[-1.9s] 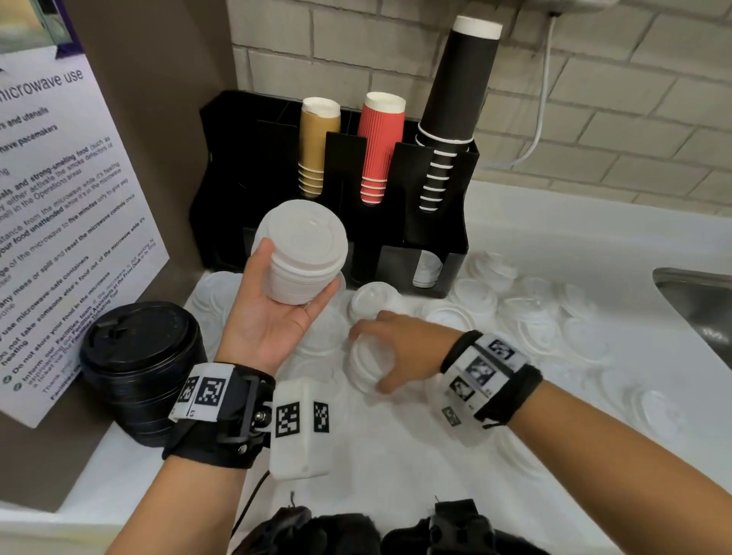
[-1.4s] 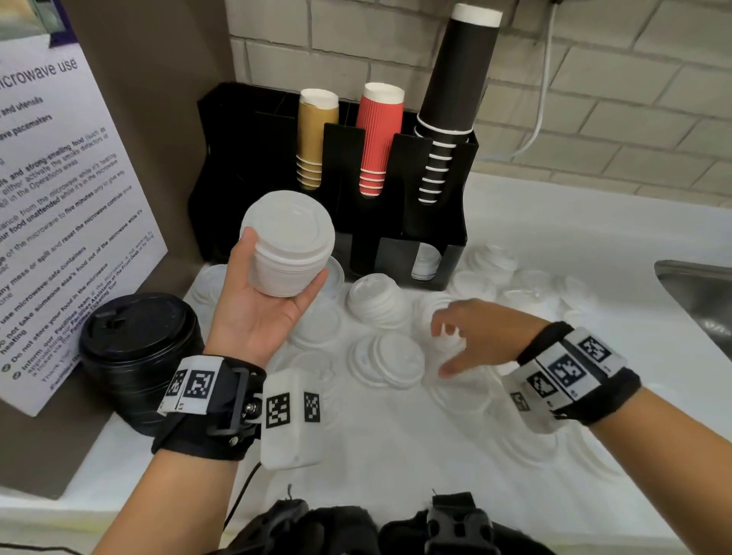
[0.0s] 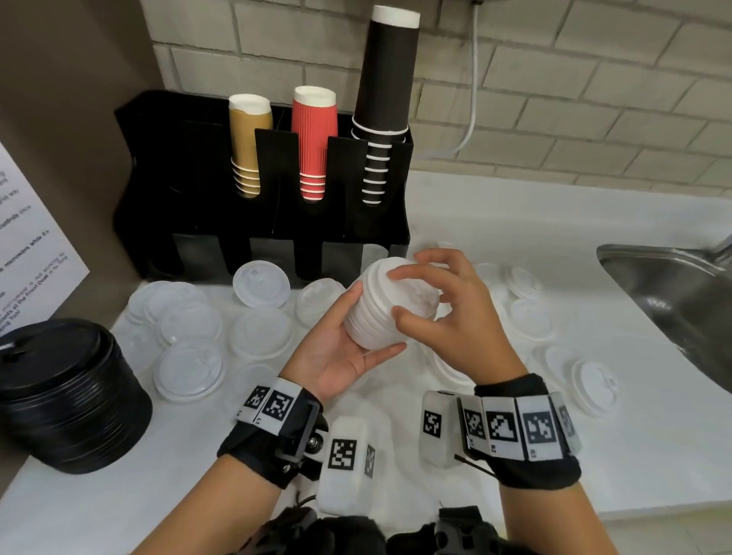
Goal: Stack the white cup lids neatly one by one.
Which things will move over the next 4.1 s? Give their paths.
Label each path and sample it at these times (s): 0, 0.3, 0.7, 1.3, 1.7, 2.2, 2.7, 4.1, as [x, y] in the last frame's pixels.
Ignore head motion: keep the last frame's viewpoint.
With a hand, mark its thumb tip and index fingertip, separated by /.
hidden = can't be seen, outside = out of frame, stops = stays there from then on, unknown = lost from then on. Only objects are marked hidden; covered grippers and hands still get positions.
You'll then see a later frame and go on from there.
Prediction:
stack of white cup lids: [383, 307] [390, 305] [365, 281] [374, 289] [378, 294] [386, 314] [377, 310] [312, 275]
white cup lid: [400, 291] [405, 288] [370, 262] hidden hidden hidden hidden hidden
white cup lid: [409, 388] [409, 388] [409, 388] [471, 424] [465, 324] [404, 290] [387, 286] [316, 249]
white cup lid: hidden hidden [429, 289] [429, 289] hidden hidden hidden [387, 304]
left hand: [363, 284]/[385, 285] [372, 281]/[396, 282] [339, 271]/[357, 266] [345, 277]/[366, 272] [349, 282]/[371, 273] [364, 299]/[385, 292] [357, 294]/[378, 287] [271, 264]/[309, 260]
right hand: [393, 311]/[390, 276] [392, 311]/[395, 274] [458, 344]/[434, 341] [490, 461]/[441, 407] [470, 354]/[448, 293] [401, 314]/[377, 262] [377, 318]/[360, 260] [383, 332]/[368, 294]

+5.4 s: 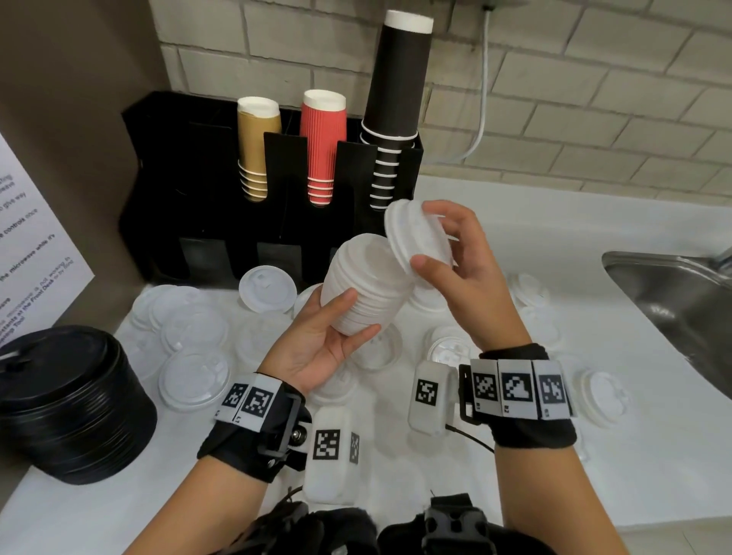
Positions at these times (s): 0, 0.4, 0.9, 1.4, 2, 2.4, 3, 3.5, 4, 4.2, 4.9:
stack of white cup lids: [365, 284] [379, 291] [390, 300] [390, 308] [356, 290] [350, 290] [366, 295] [393, 306] [394, 306] [397, 300] [390, 301]
white cup lid: [416, 237] [401, 269] [405, 279] [406, 290] [363, 269] hidden hidden hidden hidden hidden hidden
white cup lid: [448, 347] [448, 347] [448, 347] [448, 347] [443, 363] [434, 300] [456, 320] [415, 286] [413, 288] [406, 281] hidden
left hand: [350, 291]/[357, 271] [362, 296]/[370, 279] [373, 303]/[386, 290] [363, 294]/[388, 287] [328, 285]/[347, 276] [317, 286]/[337, 277] [342, 302]/[359, 284] [387, 315]/[380, 291] [390, 307]/[386, 292] [382, 309]/[385, 292] [371, 311]/[376, 285]
right hand: [413, 257]/[423, 211] [399, 282]/[394, 247] [397, 302]/[403, 257] [393, 320]/[400, 267] [436, 403]/[435, 341] [432, 325]/[434, 270] [453, 347]/[449, 299] [411, 310]/[407, 260] [406, 317]/[403, 263] [430, 291]/[440, 244] [564, 482]/[516, 410]

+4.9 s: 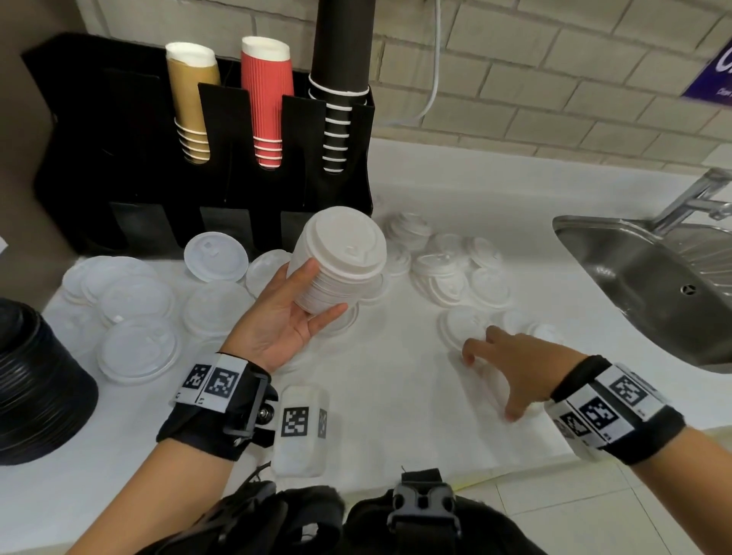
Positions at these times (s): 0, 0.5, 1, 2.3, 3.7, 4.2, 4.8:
stack of white cup lids: [336, 260] [337, 265] [343, 267] [352, 270] [353, 264] [351, 264] [349, 255]
white cup lid: [500, 383] [508, 394] [496, 390] [371, 249] [380, 241] [372, 238] [360, 232]
left hand: [312, 267]/[326, 246] [311, 266]/[322, 255] [321, 269]/[333, 255] [338, 264]/[339, 257] [332, 264]/[335, 257] [331, 267]/[337, 256] [311, 259]/[330, 250]
right hand: [507, 423]/[466, 363] [471, 357]/[450, 304] [503, 425]/[470, 363] [374, 285]/[347, 214] [375, 269]/[362, 203] [368, 273]/[343, 205] [486, 275]/[483, 258]

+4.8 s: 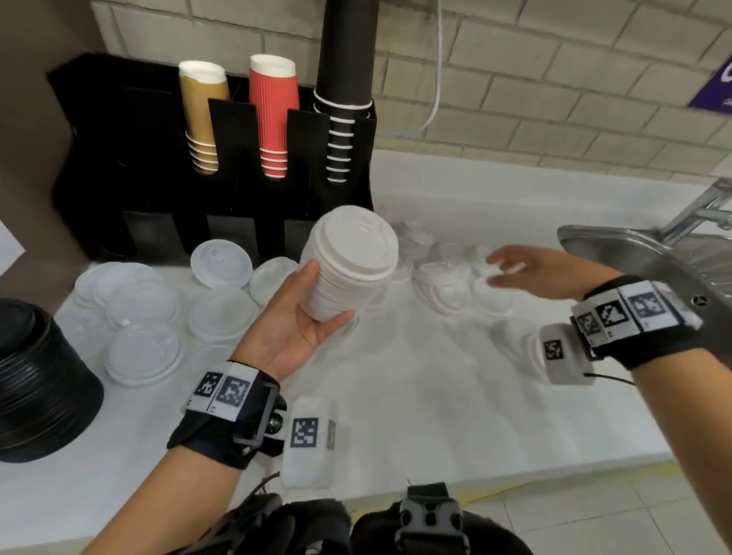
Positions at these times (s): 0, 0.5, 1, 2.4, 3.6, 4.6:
stack of white cup lids: [348, 262] [358, 264] [371, 264] [388, 260] [356, 230] [343, 223]
white cup lid: hidden [550, 350] [517, 334] [447, 230] [378, 204] hidden
white cup lid: [438, 274] [438, 274] [438, 274] hidden [428, 273] [392, 327]
white cup lid: hidden hidden [451, 297] [451, 297] [451, 297] [436, 284]
left hand: [311, 265]/[330, 257] [320, 264]/[342, 256] [334, 263]/[354, 256] [368, 258]/[366, 249] [326, 232]/[339, 223] [312, 226]/[326, 219]
right hand: [486, 283]/[483, 266] [531, 380]/[528, 318] [524, 366]/[500, 311] [423, 258]/[413, 217] [421, 293]/[421, 260] [437, 307]/[423, 268]

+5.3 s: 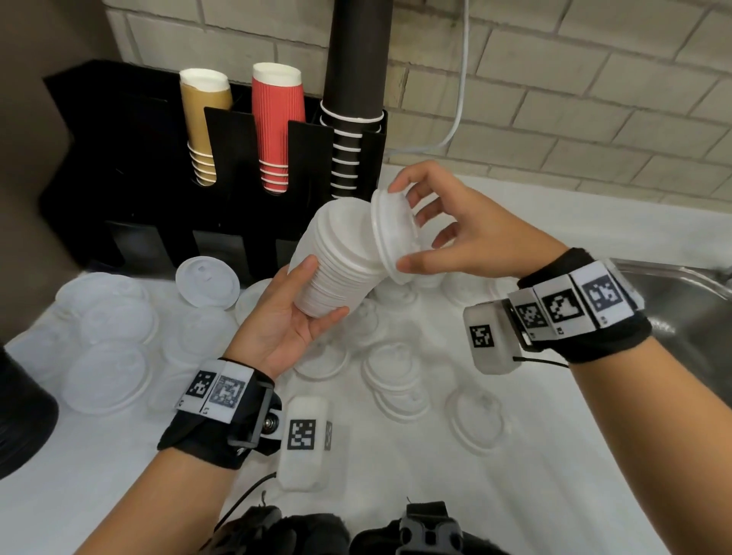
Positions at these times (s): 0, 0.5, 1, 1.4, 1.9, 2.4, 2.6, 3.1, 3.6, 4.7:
stack of white cup lids: [337, 259] [355, 260] [355, 254] [330, 245] [302, 235] [327, 249] [340, 263] [345, 261] [330, 239] [333, 244]
white cup lid: [393, 235] [377, 228] [366, 218] [332, 203] hidden hidden hidden hidden hidden hidden
white cup lid: [396, 293] [396, 293] [396, 293] [396, 293] [388, 281] [360, 169] [340, 188] [343, 202] [328, 185] hidden
white cup lid: hidden hidden hidden [498, 333] [498, 333] [498, 333] [498, 333] [498, 333] [498, 333] [394, 166]
left hand: [307, 258]/[327, 248] [324, 257]/[339, 252] [330, 260]/[338, 246] [310, 279]/[318, 237] [289, 279]/[300, 228] [319, 298]/[320, 238] [328, 308]/[325, 243] [336, 303]/[334, 235] [326, 284]/[317, 224] [333, 287]/[321, 227]
right hand: [396, 262]/[391, 195] [382, 259]/[349, 192] [365, 240]/[341, 185] [403, 244]/[392, 239] [395, 309]/[379, 269] [387, 194]/[385, 146] [364, 208]/[349, 172] [353, 228]/[345, 188] [495, 262]/[489, 259] [408, 182]/[407, 130]

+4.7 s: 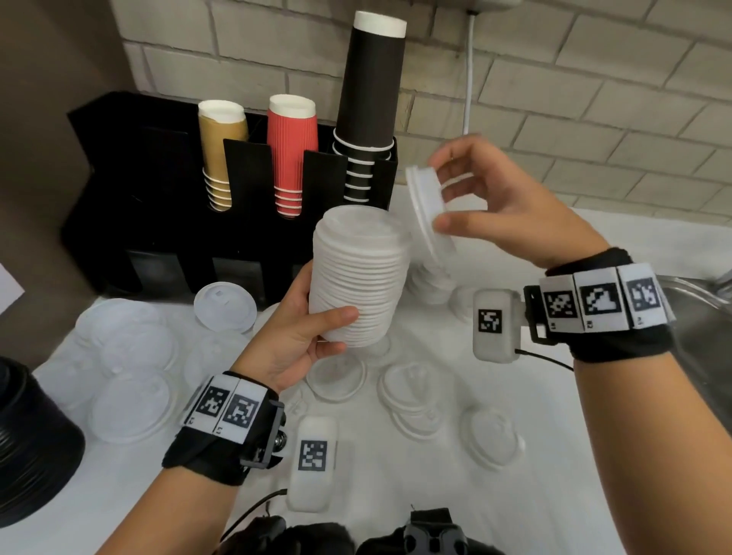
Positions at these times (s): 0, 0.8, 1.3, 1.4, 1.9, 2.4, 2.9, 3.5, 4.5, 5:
stack of white cup lids: [358, 276] [372, 282] [355, 269] [353, 267] [352, 269] [357, 273] [359, 272] [368, 273] [378, 280] [339, 253]
white cup lid: [428, 214] [383, 233] [364, 222] hidden hidden hidden hidden hidden hidden hidden
white cup lid: [514, 310] [514, 310] [514, 310] [514, 310] [513, 330] [485, 348] hidden hidden hidden hidden
white cup lid: [463, 303] [463, 303] [463, 303] [463, 303] [463, 303] [476, 302] [464, 302] [442, 219] [387, 229] [345, 204]
left hand: [362, 320]/[344, 257] [367, 325]/[354, 259] [352, 320]/[339, 251] [349, 315]/[336, 248] [343, 318]/[337, 252] [352, 321]/[342, 257] [350, 312]/[341, 255] [359, 312]/[347, 255] [368, 325]/[357, 255] [330, 298]/[318, 237]
right hand: [434, 222]/[430, 171] [379, 251]/[348, 211] [504, 253]/[492, 248] [513, 285]/[504, 271] [508, 343]/[499, 293] [463, 319]/[464, 286] [452, 307]/[459, 273] [443, 228]/[461, 179] [389, 236]/[392, 195] [422, 301]/[423, 284]

